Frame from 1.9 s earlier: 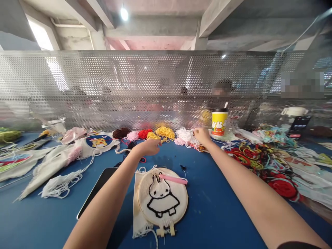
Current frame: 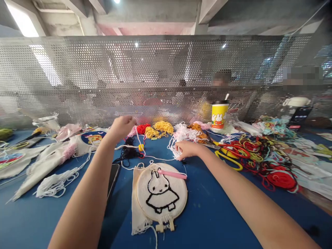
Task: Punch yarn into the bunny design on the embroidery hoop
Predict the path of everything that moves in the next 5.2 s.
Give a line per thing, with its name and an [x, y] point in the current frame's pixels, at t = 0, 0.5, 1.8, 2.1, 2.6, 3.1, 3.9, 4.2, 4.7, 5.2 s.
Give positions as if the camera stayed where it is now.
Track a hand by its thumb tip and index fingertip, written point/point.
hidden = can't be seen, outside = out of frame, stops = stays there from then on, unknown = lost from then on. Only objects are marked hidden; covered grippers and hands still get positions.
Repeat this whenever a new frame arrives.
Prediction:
tangled white yarn: [176, 150] [171, 150] [173, 138] [172, 138] [176, 141] [173, 144] [172, 139] [169, 141] [170, 142] [174, 143]
left hand: [141, 121]/[139, 127] [158, 149]/[158, 147] [160, 131]/[160, 129] [160, 129]/[160, 127] [168, 132]/[170, 131] [172, 137]/[173, 134] [158, 131]/[159, 129] [153, 130]/[154, 130] [158, 130]/[160, 130] [169, 134]/[171, 134]
right hand: [176, 153]/[175, 150] [172, 154]/[171, 152] [192, 119]/[190, 117] [210, 114]/[208, 113] [176, 135]/[174, 134] [172, 140]/[174, 141] [194, 116]/[193, 123] [251, 103]/[246, 110] [219, 107]/[225, 115] [182, 140]/[178, 141]

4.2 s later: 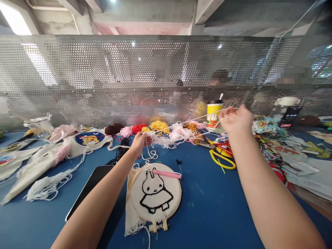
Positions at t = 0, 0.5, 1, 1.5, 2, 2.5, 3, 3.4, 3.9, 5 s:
tangled white yarn: [163, 141] [164, 142] [168, 143] [170, 143] [172, 144] [172, 146] [174, 144] [172, 147] [178, 139] [184, 136]
left hand: [148, 131]/[149, 130] [153, 131]/[155, 130] [163, 135]/[165, 134] [163, 138]/[164, 136] [166, 139]/[167, 138] [165, 136]/[167, 135] [161, 132]/[165, 133] [165, 137]/[166, 137] [159, 132]/[163, 131] [140, 123]/[141, 122]
right hand: [242, 103]/[237, 111] [211, 107]/[217, 116] [176, 140]/[172, 142] [168, 138]/[169, 137] [172, 134]/[169, 133] [166, 139]/[167, 142] [169, 133]/[168, 135] [165, 135]/[164, 136] [181, 120]/[176, 121] [214, 109]/[218, 96]

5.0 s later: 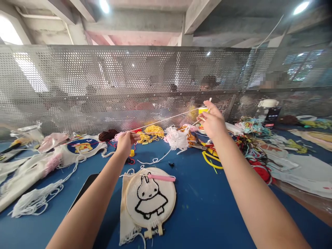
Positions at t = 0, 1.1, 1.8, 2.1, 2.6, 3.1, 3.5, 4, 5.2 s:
tangled white yarn: [177, 140] [174, 153] [171, 150] [168, 151] [162, 148] [173, 152] [173, 157] [165, 152] [167, 153]
left hand: [134, 129]/[135, 128] [158, 134]/[162, 139] unknown
right hand: [202, 113]/[205, 102] [163, 142]/[162, 141] [162, 142]/[161, 140] [161, 142]/[159, 141] [170, 131]/[167, 131] unknown

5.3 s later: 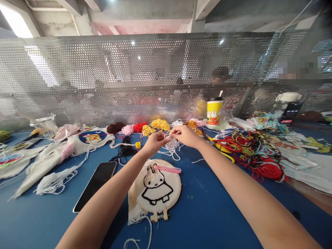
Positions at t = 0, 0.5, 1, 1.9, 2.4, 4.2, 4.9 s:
tangled white yarn: [172, 145] [172, 145] [172, 148] [170, 146] [170, 146] [154, 141] [158, 138]
left hand: [169, 137]/[171, 137] [170, 139]/[171, 139] [169, 139]/[169, 139] [167, 137]/[168, 134] [167, 140]/[167, 138] [140, 130]/[140, 129] [147, 121]/[156, 125]
right hand: [168, 135]/[170, 138] [170, 133]/[172, 134] [168, 140]/[169, 140] [169, 131]/[168, 133] [172, 129]/[172, 128] unknown

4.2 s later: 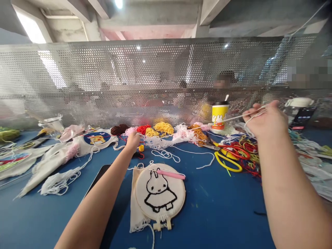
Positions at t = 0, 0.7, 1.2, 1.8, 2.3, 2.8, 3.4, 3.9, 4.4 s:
tangled white yarn: [157, 144] [162, 141] [161, 141] [175, 155] [162, 148] [155, 147] [167, 150] stops
left hand: [144, 133]/[144, 132] [151, 123]/[161, 128] [150, 120]/[163, 127] [178, 149]/[179, 148] [158, 143]/[157, 140] [150, 138]/[149, 135] [171, 141]/[170, 138] [172, 141]/[170, 139] [168, 141]/[167, 139]

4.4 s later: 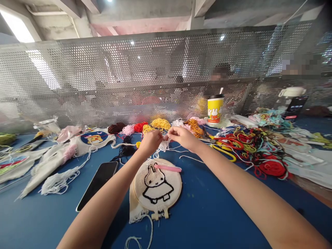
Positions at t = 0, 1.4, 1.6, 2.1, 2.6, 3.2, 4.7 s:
tangled white yarn: [164, 145] [159, 142] [159, 141] [159, 142] [161, 139] [160, 139] [160, 141]
pink punch needle: [168, 168] [168, 168] [168, 168] [171, 166] [168, 144] [162, 143] [158, 143]
left hand: [164, 137]/[163, 135] [153, 148]/[154, 145] [155, 157]/[155, 156] [166, 166]/[164, 165] [164, 152]/[163, 152] [161, 151]/[160, 150] [157, 152]/[156, 150]
right hand: [167, 136]/[168, 138] [186, 157]/[188, 158] [183, 159]/[184, 159] [182, 161]/[183, 164] [171, 160]/[170, 158] [160, 147]/[161, 149] [162, 123]/[161, 126]

